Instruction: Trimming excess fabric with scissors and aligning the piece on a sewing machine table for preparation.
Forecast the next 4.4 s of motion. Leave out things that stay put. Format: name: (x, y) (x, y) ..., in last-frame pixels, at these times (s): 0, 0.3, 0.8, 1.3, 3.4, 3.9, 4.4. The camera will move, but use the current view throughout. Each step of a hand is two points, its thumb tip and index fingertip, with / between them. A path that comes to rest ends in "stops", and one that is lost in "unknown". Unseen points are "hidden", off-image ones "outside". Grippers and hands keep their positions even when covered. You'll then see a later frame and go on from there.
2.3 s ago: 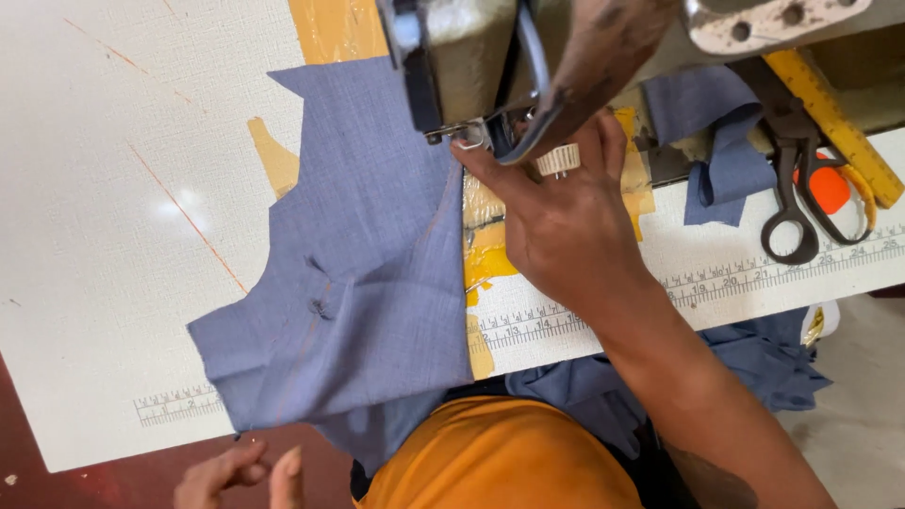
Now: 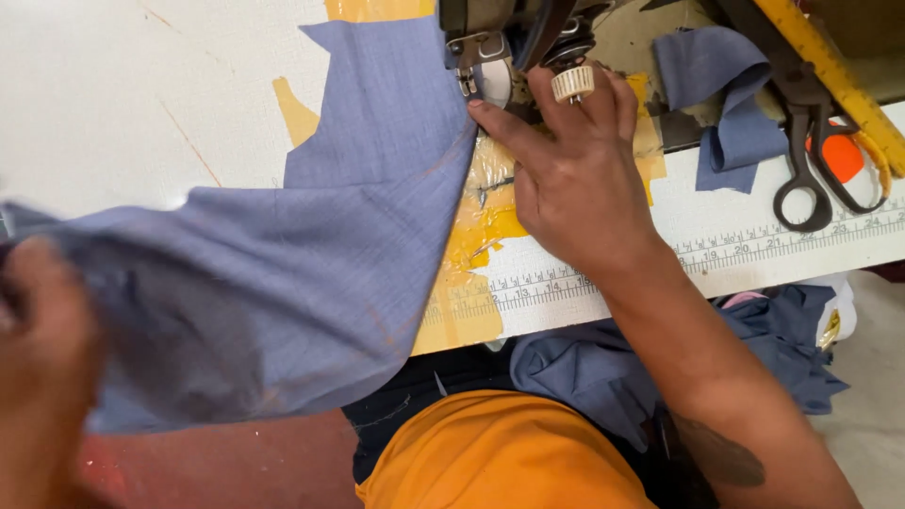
large blue fabric piece: (332, 247) (335, 290) (332, 249) (312, 255) (354, 275) (356, 282) (362, 258)
left hand: (11, 253)/(41, 348) (447, 190)/(474, 168) (435, 205)/(466, 170) (408, 216)/(438, 165) (434, 187)/(439, 132) (435, 186)/(442, 129) (436, 228)/(462, 165)
right hand: (536, 148)/(476, 106) (532, 154)/(478, 108) (538, 137)/(473, 111) (555, 140)/(503, 107) unknown

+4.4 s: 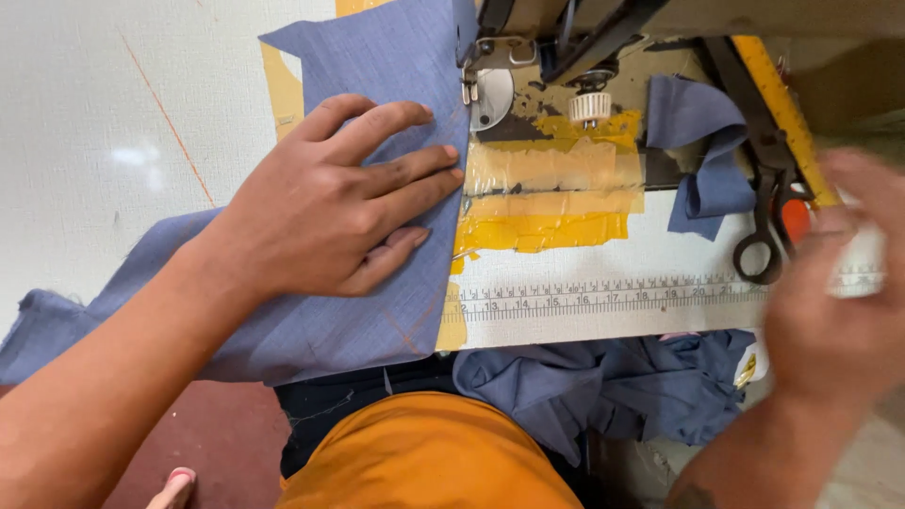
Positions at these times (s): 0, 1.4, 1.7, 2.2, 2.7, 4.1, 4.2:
large blue fabric piece: (339, 247) (365, 231) (376, 228) (365, 221) (361, 225) (361, 214) (357, 206)
left hand: (427, 229)/(463, 169) (437, 175)/(442, 147) (415, 195)/(448, 163) (427, 242)/(471, 188) (278, 238)/(224, 189) (424, 229)/(464, 173) (419, 223)/(462, 171)

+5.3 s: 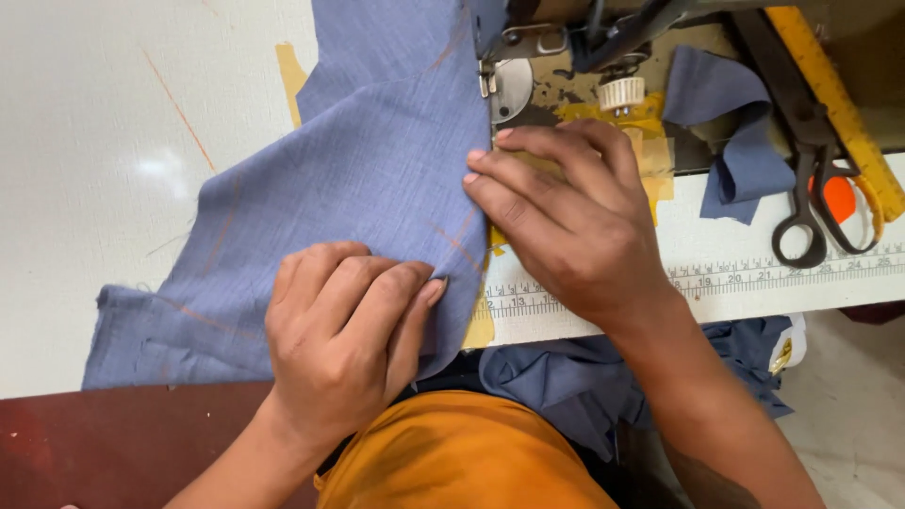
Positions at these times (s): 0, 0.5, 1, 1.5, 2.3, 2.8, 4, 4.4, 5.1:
large blue fabric piece: (353, 205) (336, 198) (325, 186) (330, 188) (321, 179) (327, 179) (329, 187) (333, 175) (330, 174)
left hand: (434, 278)/(425, 274) (463, 242)/(483, 159) (468, 236)/(469, 149) (427, 253)/(405, 247) (490, 287)/(448, 178) (425, 206)/(443, 179) (412, 265)/(388, 244) (509, 304)/(444, 221) (451, 184)/(458, 154)
right hand: (479, 183)/(470, 178) (501, 180)/(481, 186) (487, 177)/(477, 174) (469, 156)/(468, 158) (477, 191)/(466, 188) (522, 154)/(525, 138) (483, 163)/(471, 156) (486, 167)/(477, 171) (490, 155)/(489, 149)

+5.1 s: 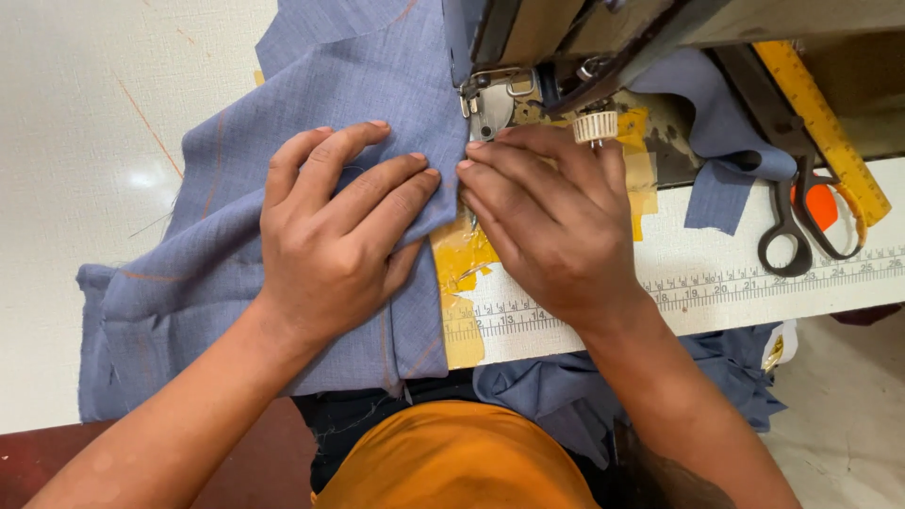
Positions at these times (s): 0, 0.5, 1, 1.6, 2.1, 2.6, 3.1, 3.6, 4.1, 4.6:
large blue fabric piece: (304, 198) (294, 203) (292, 200) (292, 204) (313, 205) (300, 195) (299, 193) (287, 193) (291, 201) (303, 223)
left hand: (424, 208)/(433, 175) (428, 195)/(443, 186) (427, 193)/(450, 159) (473, 258)/(444, 179) (432, 262)/(420, 261) (430, 176)/(443, 158) (429, 190)/(439, 157) (445, 220)/(448, 155) (451, 219)/(450, 148) (403, 335)/(356, 319)
right hand: (465, 175)/(463, 169) (470, 185)/(462, 186) (490, 187)/(464, 166) (500, 176)/(479, 166) (460, 184)/(446, 174) (492, 184)/(475, 171) (475, 165)/(464, 169) (480, 184)/(464, 181) (495, 180)/(467, 170) (493, 178)/(475, 154)

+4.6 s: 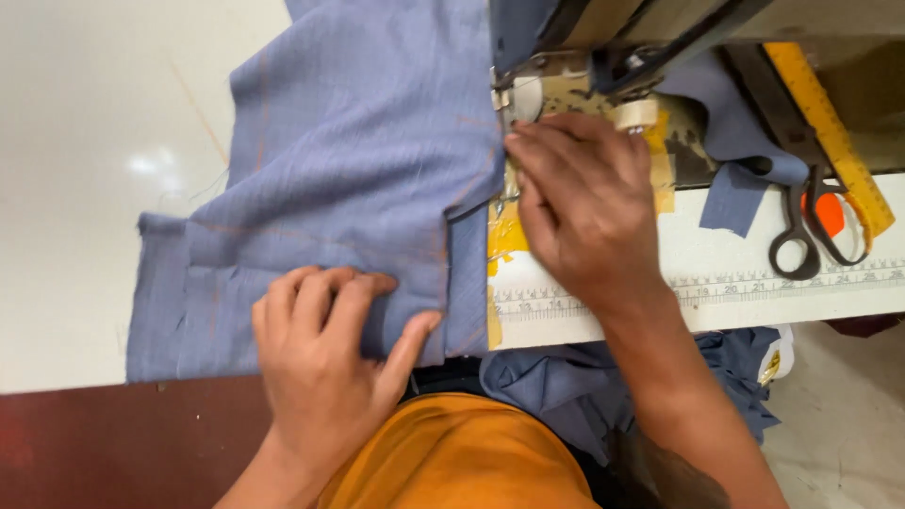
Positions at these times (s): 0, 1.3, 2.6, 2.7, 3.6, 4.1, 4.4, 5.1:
large blue fabric piece: (346, 198) (374, 215) (377, 201) (377, 198) (382, 190) (375, 192) (371, 199) (381, 215)
left hand: (432, 312)/(388, 294) (479, 381)/(455, 375) (311, 172)/(250, 122) (315, 178)/(255, 125) (307, 186)/(252, 87) (311, 169)/(249, 76) (292, 247)/(217, 119) (304, 252)/(256, 139)
right hand: (526, 167)/(512, 144) (500, 341)/(465, 305) (496, 351)/(473, 325) (496, 349)/(471, 324) (502, 345)/(484, 324) (511, 338)/(486, 308) (530, 384)/(540, 373) (531, 390)/(542, 370)

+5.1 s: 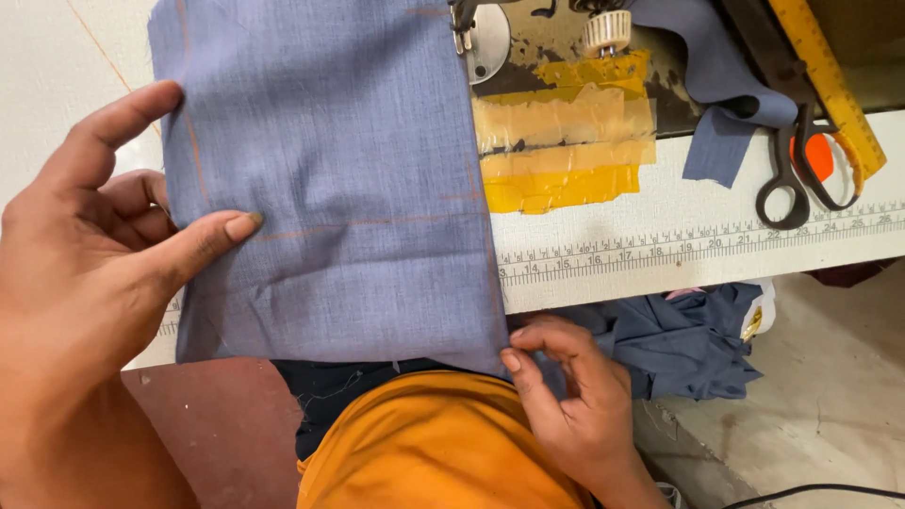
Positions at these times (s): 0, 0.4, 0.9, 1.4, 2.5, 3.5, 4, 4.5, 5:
large blue fabric piece: (332, 177) (336, 177) (337, 177) (322, 131) (322, 143) (299, 123) (317, 184) (331, 205) (312, 204)
left hand: (247, 222)/(177, 93) (254, 233)/(193, 91) (269, 234)/(190, 96) (365, 213)/(383, 169) (441, 287)/(422, 286) (425, 169)/(456, 116) (380, 136)/(394, 67) (168, 243)/(137, 243) (82, 229)/(66, 178)
right hand: (510, 358)/(521, 336) (499, 350)/(520, 329) (489, 341)/(490, 292) (481, 290)/(477, 247) (472, 248)/(477, 209) (467, 207)/(474, 155) (495, 207)/(509, 168) (494, 351)/(534, 352) (499, 357)/(509, 343)

